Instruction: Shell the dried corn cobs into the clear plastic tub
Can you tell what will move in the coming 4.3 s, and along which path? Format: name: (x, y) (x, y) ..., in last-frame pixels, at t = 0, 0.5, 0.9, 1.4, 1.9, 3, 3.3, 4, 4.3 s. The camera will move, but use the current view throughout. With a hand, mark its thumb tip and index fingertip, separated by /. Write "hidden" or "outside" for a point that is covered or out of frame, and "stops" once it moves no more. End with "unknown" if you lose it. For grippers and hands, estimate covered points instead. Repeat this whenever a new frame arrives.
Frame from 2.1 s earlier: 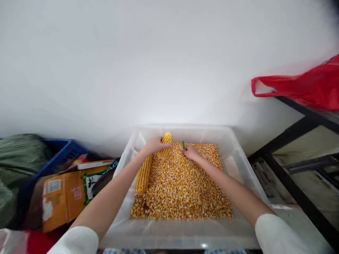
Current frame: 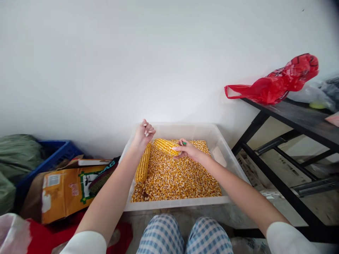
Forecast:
short yellow corn cob: (166, 147) (181, 133) (175, 133) (169, 130) (166, 131) (168, 133) (168, 133) (165, 138) (165, 139)
green-handled screwdriver: (183, 143) (182, 138) (182, 134) (181, 129) (182, 123) (181, 123) (181, 126) (180, 131) (179, 137)
right hand: (177, 150)/(182, 146) (187, 133)/(185, 134) (183, 133)/(181, 133) (174, 133)/(180, 131) (182, 116)/(181, 126) (180, 119)/(179, 125) (180, 122)/(179, 128) (177, 131)/(174, 133) (178, 138)/(178, 141)

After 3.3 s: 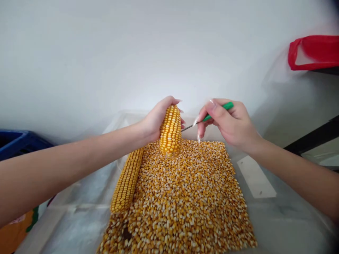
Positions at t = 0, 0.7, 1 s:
short yellow corn cob: (171, 131) (165, 141) (165, 143)
green-handled screwdriver: (208, 117) (199, 129) (196, 142)
left hand: (177, 104)/(186, 109) (170, 111)/(179, 115) (172, 114)/(180, 119)
right hand: (208, 103)/(199, 123) (193, 130)/(185, 131) (193, 145)/(192, 150)

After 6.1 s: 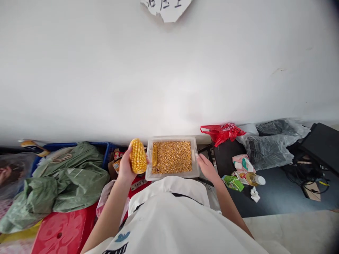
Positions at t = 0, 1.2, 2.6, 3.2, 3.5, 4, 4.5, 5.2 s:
short yellow corn cob: (138, 157) (161, 153) (171, 143) (170, 138) (169, 140) (166, 139) stops
green-handled screwdriver: hidden (175, 159) (186, 142) (186, 139) (182, 141) (179, 140) stops
left hand: (133, 149)/(142, 149) (162, 142)/(168, 140) (175, 134)/(179, 142) (171, 127)/(179, 131) (170, 129)/(177, 133) (168, 129)/(174, 132) (166, 128)/(175, 131) (165, 129)/(174, 131)
right hand: (199, 157)/(199, 165) (178, 163)/(184, 169) (182, 144)/(185, 148) (187, 140)/(192, 147) (184, 142)/(188, 148) (180, 143)/(184, 148) (183, 142)/(187, 149) (182, 143)/(185, 150)

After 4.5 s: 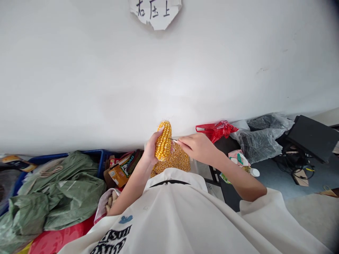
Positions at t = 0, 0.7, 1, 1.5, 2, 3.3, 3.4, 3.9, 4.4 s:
short yellow corn cob: (164, 140) (163, 142) (164, 143) (170, 147) (176, 141) (165, 135) (165, 136) (161, 141) (161, 142)
green-handled screwdriver: (177, 140) (176, 142) (177, 143) (181, 147) (185, 143) (172, 143) (173, 143) (171, 147) (170, 147)
left hand: (162, 130)/(172, 133) (161, 131)/(170, 133) (164, 132)/(171, 134) (171, 137)/(177, 140) (177, 134)/(179, 137) (164, 126)/(163, 124) (163, 127)/(164, 127) (160, 129)/(161, 131) (157, 129)/(160, 133)
right hand: (180, 143)/(184, 149) (179, 144)/(183, 150) (179, 145)/(184, 150) (182, 148)/(188, 154) (186, 144)/(188, 148) (174, 145)/(175, 152) (175, 144)/(176, 152) (173, 149)/(175, 155) (172, 149)/(174, 156)

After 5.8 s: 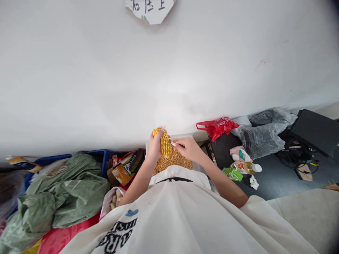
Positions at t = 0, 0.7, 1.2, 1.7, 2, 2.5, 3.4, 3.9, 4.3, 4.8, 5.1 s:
left hand: (163, 129)/(164, 132) (163, 129)/(165, 132) (164, 130)/(163, 131) (166, 130)/(165, 132) (165, 128)/(167, 131) (164, 130)/(167, 133) (168, 134)/(166, 135) (170, 136)/(168, 137) (169, 134)/(168, 135) stops

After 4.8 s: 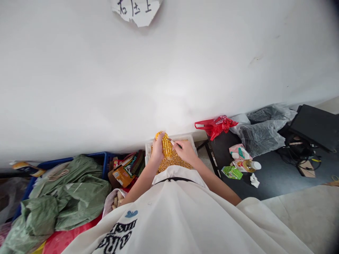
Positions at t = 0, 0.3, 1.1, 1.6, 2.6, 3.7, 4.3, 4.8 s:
short yellow corn cob: (165, 145) (165, 145) (165, 146) (166, 148) (166, 149) (164, 147) (164, 146) (157, 142)
green-handled screwdriver: (175, 143) (178, 142) (179, 142) (177, 143) (177, 136) (172, 137) (171, 135) (167, 142)
left hand: (164, 133)/(166, 136) (165, 133)/(166, 136) (167, 136)/(166, 136) (170, 140)/(165, 140) (162, 136)/(166, 137) (158, 134)/(165, 136) (157, 132)/(163, 134) (150, 130)/(157, 133)
right hand: (173, 144)/(174, 150) (175, 142)/(176, 149) (176, 142)/(179, 150) (174, 144)/(175, 151) (170, 137)/(174, 140) (163, 140)/(169, 140) (166, 134)/(167, 137) (166, 142)/(166, 146)

